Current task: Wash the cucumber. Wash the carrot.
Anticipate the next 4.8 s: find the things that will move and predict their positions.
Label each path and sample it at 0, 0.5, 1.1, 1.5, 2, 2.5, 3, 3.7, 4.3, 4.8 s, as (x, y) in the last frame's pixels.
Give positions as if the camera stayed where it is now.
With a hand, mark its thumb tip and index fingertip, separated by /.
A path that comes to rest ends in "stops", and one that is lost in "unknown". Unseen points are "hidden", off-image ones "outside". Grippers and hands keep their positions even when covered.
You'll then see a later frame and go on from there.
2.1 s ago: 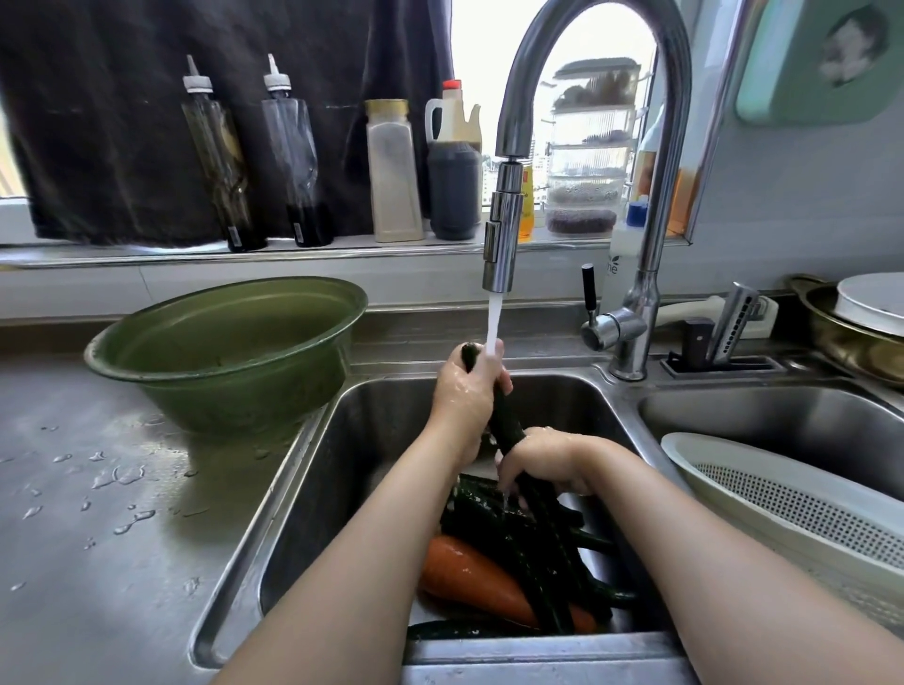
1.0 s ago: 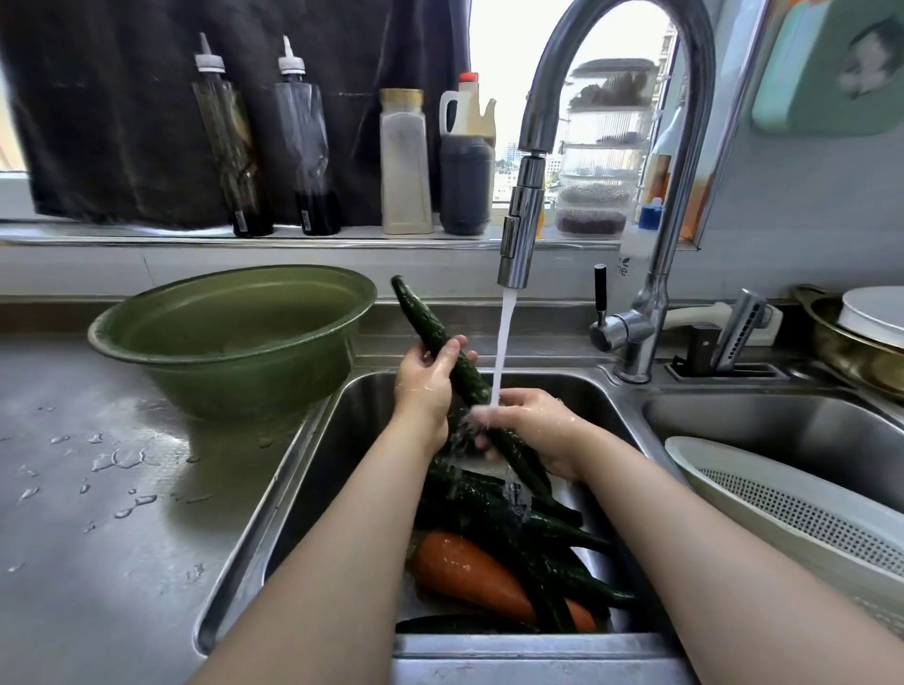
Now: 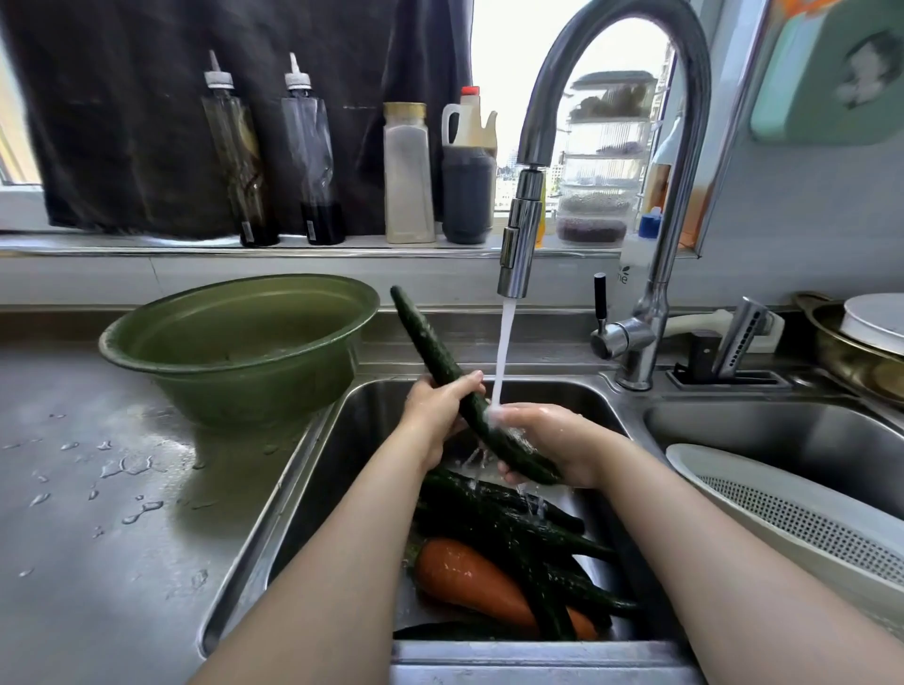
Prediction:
long dark green cucumber: (463, 395) (525, 480) (544, 530) (559, 553) stops
long orange carrot: hidden hidden hidden outside outside outside outside (382, 473) (485, 452) (475, 432)
left hand: (481, 373)/(474, 381) (473, 365)/(480, 372) (455, 424)/(466, 446) (446, 440)/(447, 463) (119, 424)/(112, 445) outside (1, 507)/(44, 451) (443, 438)/(417, 439) (480, 376)/(494, 399) (459, 377)/(465, 371)
right hand: (484, 416)/(473, 430) (523, 520)/(525, 509) (528, 532)/(553, 521) (456, 453)/(469, 472) (117, 443)/(134, 450) outside (18, 463)/(60, 473) (432, 394)/(434, 413) (489, 387)/(472, 401) (479, 426)/(469, 444)

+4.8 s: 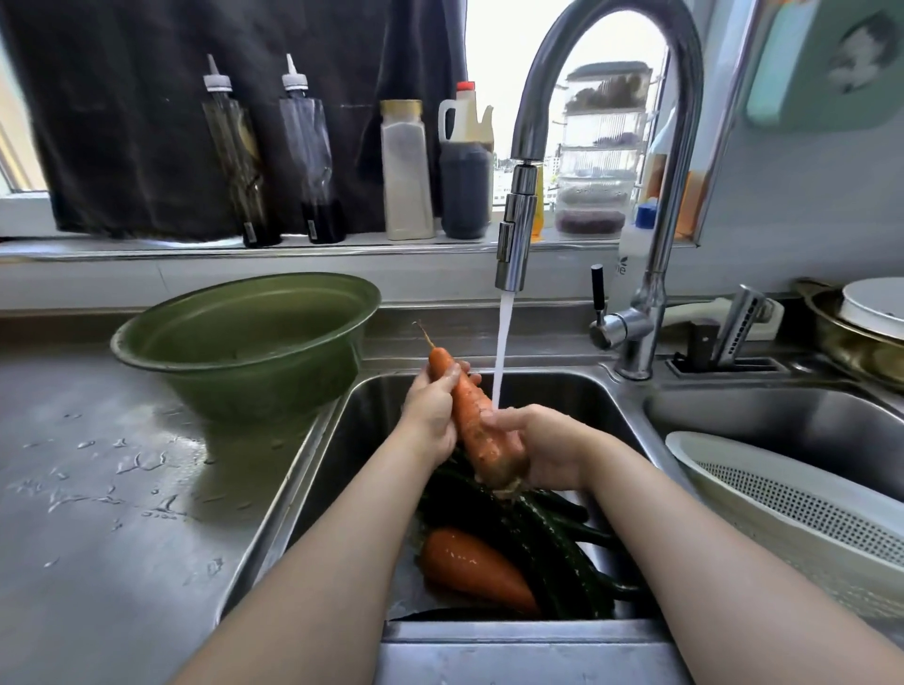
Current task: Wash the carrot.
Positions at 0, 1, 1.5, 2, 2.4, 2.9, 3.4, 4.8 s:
long orange carrot: (477, 424) (479, 472) (485, 482) (513, 457) (504, 419) (505, 419) (480, 412) (492, 448)
left hand: (460, 371)/(466, 365) (498, 377)/(515, 388) (477, 359)/(511, 403) (472, 351)/(497, 360) (492, 378)/(522, 415) (504, 400)/(518, 411) (483, 378)/(513, 411) (468, 356)/(487, 361)
right hand: (481, 417)/(472, 435) (516, 370)/(484, 413) (512, 368)/(490, 406) (483, 375)/(472, 432) (477, 407)/(486, 377) (495, 394)/(483, 380) (482, 353)/(466, 392) (485, 382)/(465, 389)

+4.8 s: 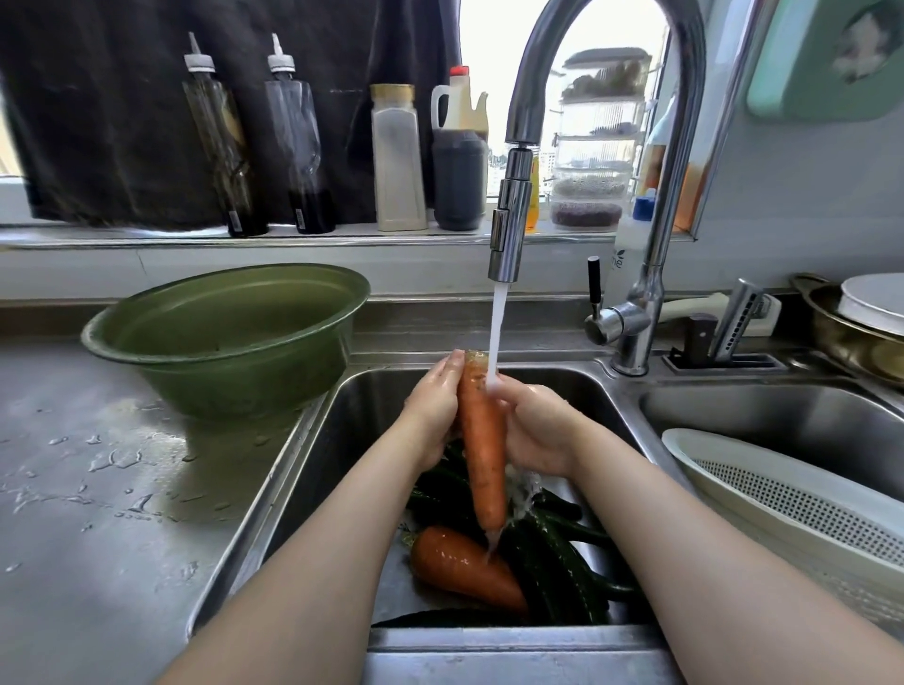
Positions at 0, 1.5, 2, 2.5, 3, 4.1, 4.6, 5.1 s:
long orange carrot: (484, 445) (465, 425) (460, 422) (456, 422) (462, 424) (452, 426) (458, 437) (462, 440)
left hand: (461, 350)/(480, 355) (466, 366)/(463, 422) (466, 371)/(470, 398) (455, 369)/(458, 405) (461, 373)/(462, 405) (452, 374)/(452, 413) (492, 395)/(493, 416) (484, 396)/(502, 394)
right hand: (478, 377)/(457, 385) (474, 371)/(483, 384) (487, 374)/(482, 382) (471, 381)/(475, 387) (483, 382)/(480, 384) (471, 412)/(473, 387) (502, 373)/(486, 403) (515, 374)/(492, 394)

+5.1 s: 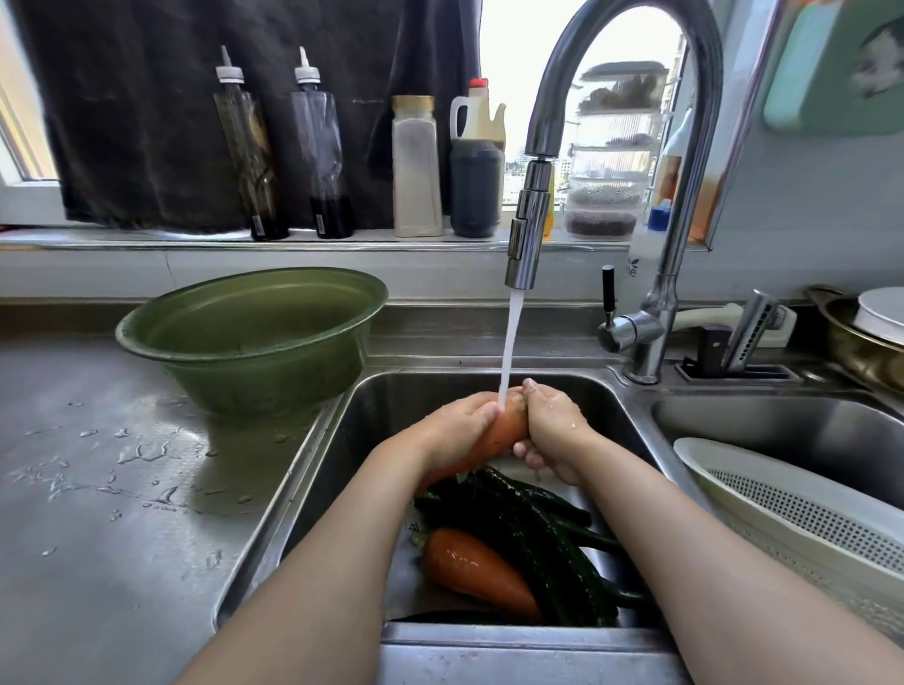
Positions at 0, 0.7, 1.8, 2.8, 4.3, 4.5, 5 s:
long orange carrot: (475, 443) (477, 437) (464, 431) (467, 426) (473, 423) (470, 445) (469, 447)
left hand: (497, 400)/(515, 399) (507, 385)/(520, 390) (463, 383)/(464, 431) (470, 375)/(462, 410) (511, 397)/(496, 424) (493, 412)/(514, 400) (491, 419)/(512, 389)
right hand: (528, 379)/(506, 398) (504, 386)/(487, 384) (483, 392)/(496, 386) (482, 395)/(500, 390) (503, 379)/(503, 387) (504, 379)/(511, 388) (507, 377)/(508, 378)

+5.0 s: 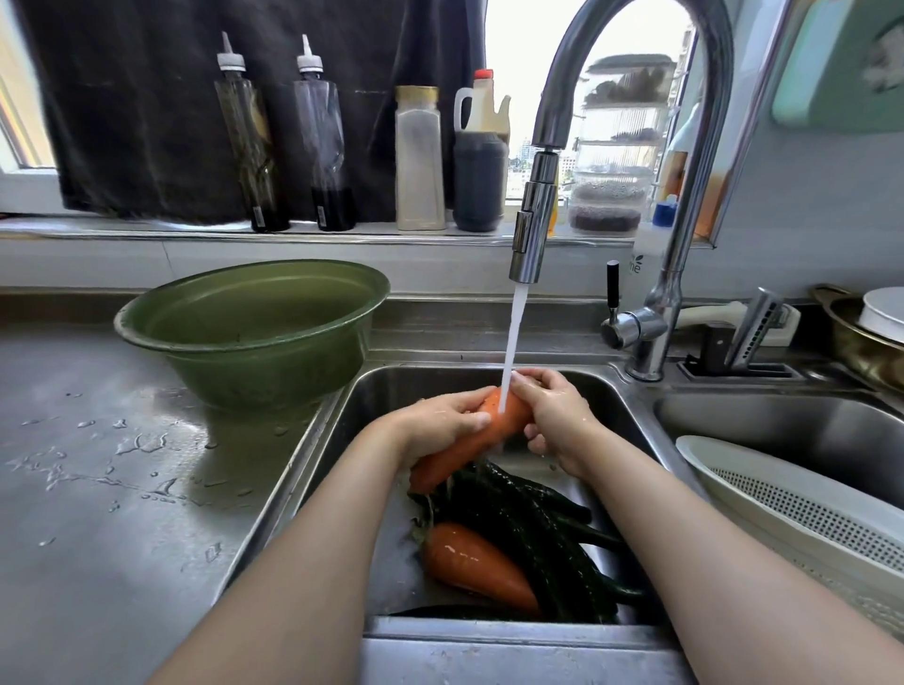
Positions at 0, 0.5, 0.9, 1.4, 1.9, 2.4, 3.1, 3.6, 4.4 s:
long orange carrot: (470, 442) (476, 437) (474, 440) (467, 436) (472, 416) (473, 435) (478, 430) (461, 435) (461, 423)
left hand: (493, 414)/(514, 385) (495, 411)/(520, 380) (488, 421)/(508, 382) (486, 401)/(506, 378) (480, 370)/(489, 396) (499, 399)/(510, 408) (492, 395)/(502, 417) (483, 364)/(489, 434) (468, 361)/(469, 424)
right hand: (509, 372)/(510, 373) (517, 370)/(513, 368) (510, 373)/(505, 369) (506, 372)/(504, 371) (503, 370)/(502, 365) (519, 354)/(514, 375) (541, 355)/(529, 375) (497, 356)/(495, 380) (489, 386)/(477, 378)

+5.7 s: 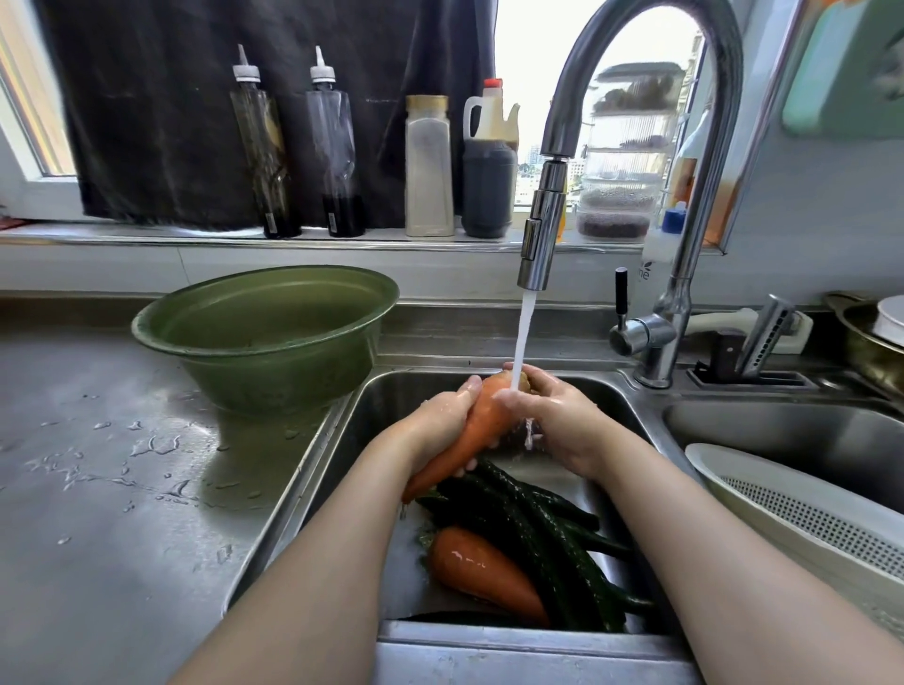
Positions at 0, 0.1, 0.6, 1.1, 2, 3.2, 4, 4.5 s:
long orange carrot: (470, 434) (470, 439) (471, 435) (472, 405) (460, 408) (505, 445) (504, 449) (519, 445)
left hand: (478, 372)/(497, 432) (479, 378)/(503, 417) (482, 374)/(493, 410) (501, 430)/(506, 381) (482, 440)/(490, 386) (506, 378)/(529, 406) (504, 366)/(514, 371) (497, 374)/(496, 358)
right hand: (493, 398)/(498, 369) (480, 399)/(500, 375) (481, 408)/(496, 383) (499, 398)/(510, 378) (491, 418)/(499, 385) (528, 368)/(505, 372) (525, 364)/(502, 375) (500, 380)/(493, 383)

